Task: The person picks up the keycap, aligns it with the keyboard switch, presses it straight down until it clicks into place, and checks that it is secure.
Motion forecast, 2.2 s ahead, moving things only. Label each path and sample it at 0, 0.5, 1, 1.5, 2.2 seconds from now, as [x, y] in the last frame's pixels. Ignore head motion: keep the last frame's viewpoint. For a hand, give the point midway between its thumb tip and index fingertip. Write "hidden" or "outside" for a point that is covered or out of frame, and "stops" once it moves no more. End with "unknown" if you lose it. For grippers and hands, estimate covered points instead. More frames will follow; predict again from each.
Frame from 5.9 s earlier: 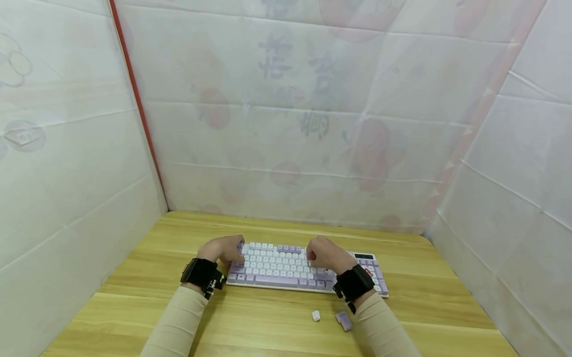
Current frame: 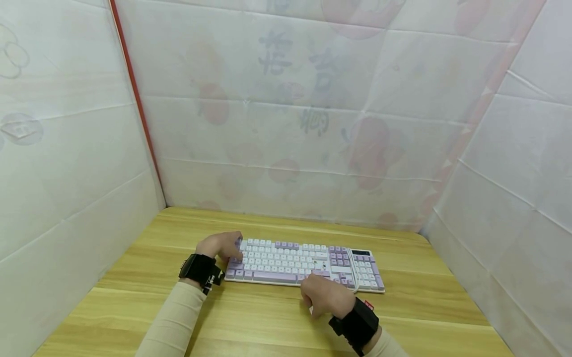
right hand: [320, 313] [319, 312] [319, 308] [320, 303] [320, 295]

